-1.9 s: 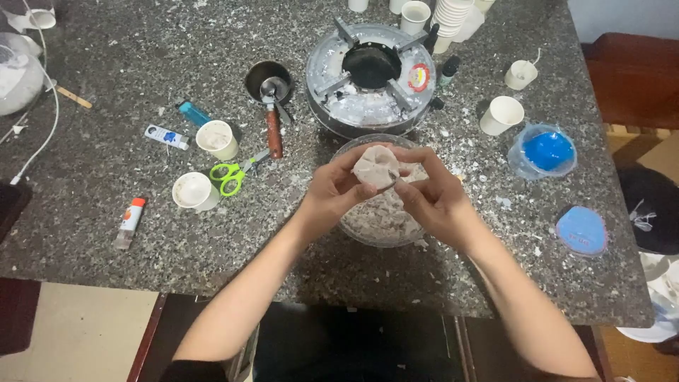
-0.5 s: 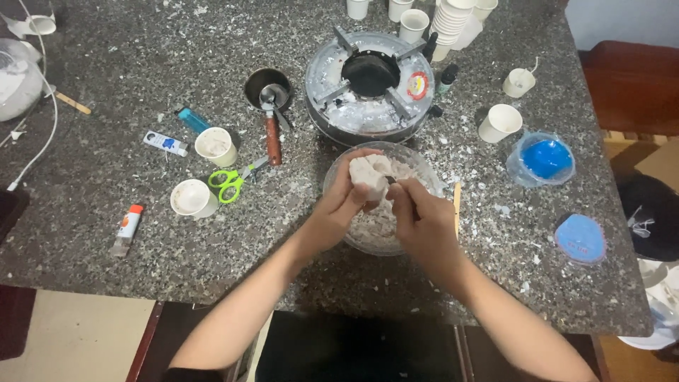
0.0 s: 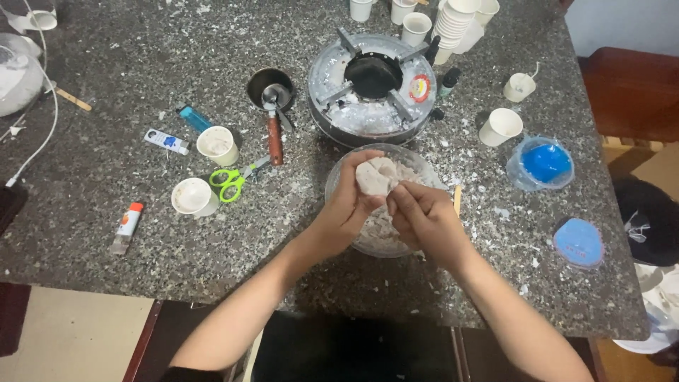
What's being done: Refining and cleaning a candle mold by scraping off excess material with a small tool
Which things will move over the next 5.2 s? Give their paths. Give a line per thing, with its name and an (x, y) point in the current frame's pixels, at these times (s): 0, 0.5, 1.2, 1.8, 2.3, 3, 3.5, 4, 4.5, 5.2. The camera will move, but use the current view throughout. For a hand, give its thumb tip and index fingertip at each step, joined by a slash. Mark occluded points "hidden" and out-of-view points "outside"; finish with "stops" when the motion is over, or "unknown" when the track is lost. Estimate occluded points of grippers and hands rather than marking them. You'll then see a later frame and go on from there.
white wax candle piece: (376, 176) (364, 167) (375, 180) (375, 180) (373, 179) (376, 181) (377, 177) (347, 164) (352, 167) (363, 171)
small metal blade: (392, 188) (396, 184) (403, 178) (392, 187) (406, 179) (392, 188) (392, 180) (397, 180) hidden hidden
left hand: (384, 195)/(381, 151) (360, 175)/(369, 144) (363, 185)/(381, 153) (376, 193)/(384, 162) (366, 188)/(381, 159) (378, 195)/(384, 165) (387, 198)/(380, 155) (362, 172)/(358, 138) (369, 192)/(363, 145) (360, 166)/(373, 142)
right hand: (397, 188)/(388, 219) (400, 189)/(394, 162) (409, 182)/(401, 188) (398, 192)/(396, 207) (413, 184)/(409, 193) (396, 191)/(398, 207) (398, 182)/(397, 195) (397, 187)/(398, 189) (397, 184)/(383, 173) (416, 179)/(398, 160)

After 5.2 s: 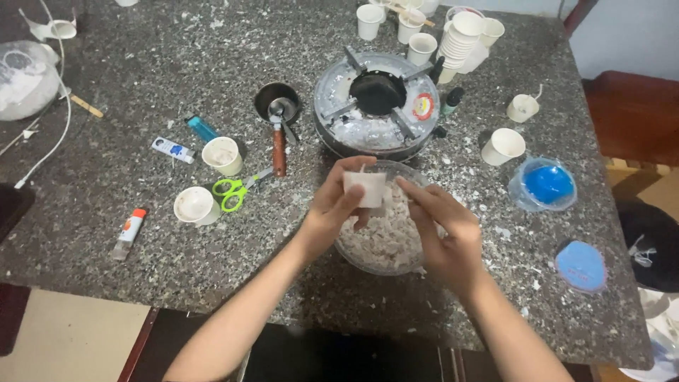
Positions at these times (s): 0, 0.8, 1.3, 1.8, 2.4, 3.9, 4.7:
white wax candle piece: (364, 189) (399, 174) (386, 186) (381, 196) (377, 192) (380, 197) (380, 202)
left hand: (361, 184)/(375, 160) (383, 160)/(402, 168) (363, 176)/(390, 171) (363, 173)/(397, 191) (353, 170)/(382, 184) (362, 171)/(380, 186) (365, 173)/(382, 188)
right hand: (416, 199)/(398, 179) (428, 188)/(416, 167) (398, 204)/(393, 167) (399, 200)/(395, 187) (384, 214)/(384, 184) (391, 208)/(386, 181) (398, 203)/(391, 190)

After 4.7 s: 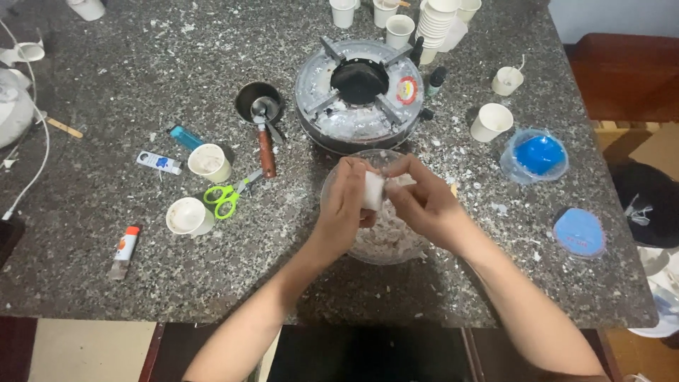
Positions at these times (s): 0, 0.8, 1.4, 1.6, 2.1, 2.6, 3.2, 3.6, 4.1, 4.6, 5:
white wax candle piece: (372, 191) (364, 185) (365, 187) (367, 190) (366, 191) (361, 172) (366, 166) (360, 163) (363, 177) (363, 167) (368, 163)
small metal blade: (386, 189) (372, 206) (373, 195) (382, 191) (382, 195) (387, 184) (393, 169) (385, 183) (376, 199) (371, 185) (391, 170)
left hand: (354, 163)/(373, 177) (340, 157)/(366, 173) (340, 158)/(368, 175) (344, 164)/(370, 178) (338, 163)/(369, 177) (363, 173)/(362, 156) (394, 187)/(362, 142) (375, 182)/(358, 136) (331, 156)/(366, 146) (338, 157)/(370, 144) (388, 186)/(372, 146)
right hand: (391, 190)/(382, 178) (377, 212)/(375, 178) (378, 200)/(375, 180) (386, 186)/(375, 179) (387, 195)/(374, 179) (399, 186)/(410, 145) (405, 168)/(390, 182) (396, 185)/(388, 154) (382, 207)/(373, 166) (382, 195)/(374, 156) (400, 178)/(393, 186)

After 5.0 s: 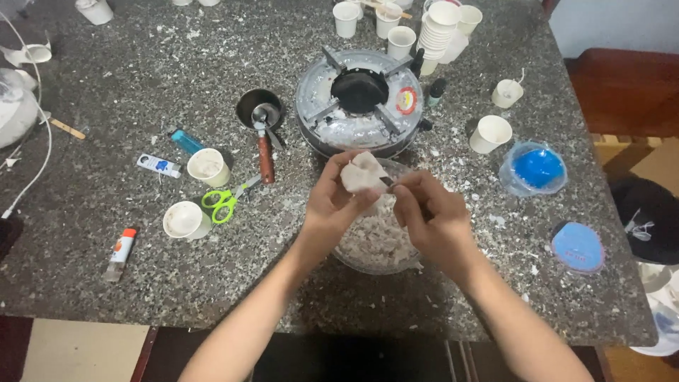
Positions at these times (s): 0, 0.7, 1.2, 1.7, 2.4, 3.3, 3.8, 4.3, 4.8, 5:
white wax candle piece: (364, 174) (370, 183) (367, 181) (372, 182) (368, 184) (371, 184) (376, 185) (373, 184) (375, 189) (376, 189)
small metal blade: (387, 181) (397, 176) (387, 181) (400, 178) (388, 179) (401, 179) (395, 180) (401, 177) (395, 182) (392, 185)
left hand: (384, 198)/(369, 157) (394, 207)/(378, 159) (389, 204)/(374, 158) (396, 205)/(378, 162) (389, 204)/(373, 162) (393, 206)/(373, 162) (393, 208)/(377, 162) (391, 206)/(376, 162) (391, 209)/(380, 167) (391, 211)/(381, 169)
right hand: (396, 190)/(388, 197) (409, 187)/(399, 190) (391, 190)/(389, 192) (408, 180)/(399, 185) (397, 188)/(388, 201) (404, 186)/(402, 194) (403, 191)/(400, 211) (407, 183)/(404, 198) (398, 190)/(402, 210) (395, 194)/(397, 215)

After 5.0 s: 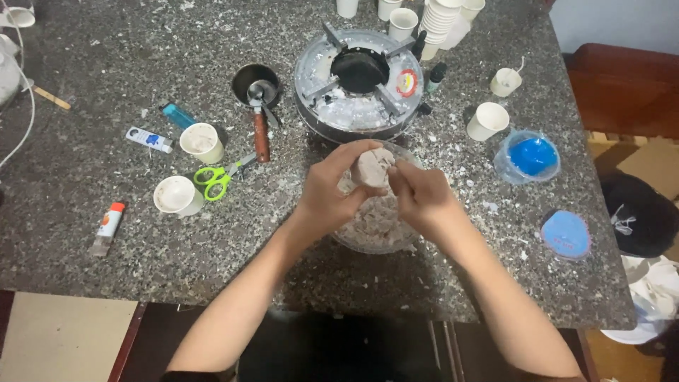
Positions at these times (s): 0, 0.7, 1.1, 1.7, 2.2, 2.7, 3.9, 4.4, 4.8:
white wax candle piece: (375, 168) (369, 159) (366, 159) (370, 162) (378, 169) (376, 165) (377, 169) (359, 154) (364, 162)
small metal blade: (389, 167) (395, 167) (398, 166) (388, 165) (402, 157) (396, 163) (395, 166) (392, 165) (391, 162)
left hand: (388, 190)/(381, 147) (387, 188)/(371, 143) (380, 182)/(377, 140) (381, 184)/(376, 141) (396, 193)/(385, 145) (394, 189)/(379, 142) (393, 188)/(385, 141) (347, 148)/(365, 126) (358, 161)/(375, 135)
right hand: (392, 175)/(393, 196) (417, 169)/(424, 197) (406, 167)/(391, 172) (396, 176)/(389, 190) (407, 163)/(402, 189) (408, 165)/(409, 182) (400, 165)/(396, 194) (404, 167)/(387, 176) (400, 172)/(391, 189)

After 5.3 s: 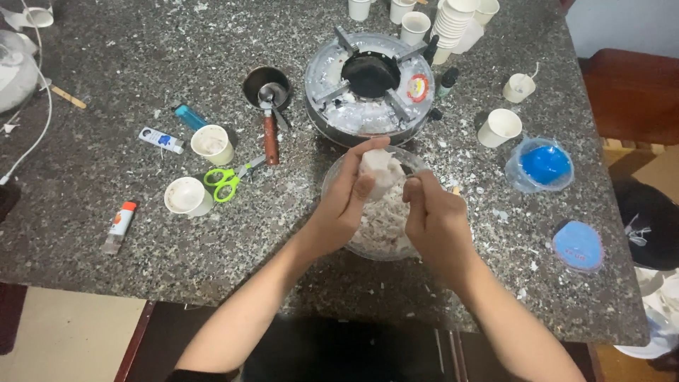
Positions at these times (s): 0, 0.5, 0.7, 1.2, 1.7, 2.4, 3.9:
small metal blade: (407, 171) (396, 177) (396, 180) (397, 182) (399, 185) (390, 188) (402, 178)
left hand: (370, 173)/(388, 140) (374, 176)/(387, 142) (379, 180)/(381, 141) (385, 188)/(378, 133) (385, 192)/(380, 139) (384, 193)/(380, 145) (398, 196)/(380, 147)
right hand: (414, 184)/(408, 205) (391, 192)/(391, 203) (395, 183)/(391, 221) (408, 186)/(401, 156) (403, 190)/(395, 159) (398, 193)/(398, 169) (408, 183)/(404, 201)

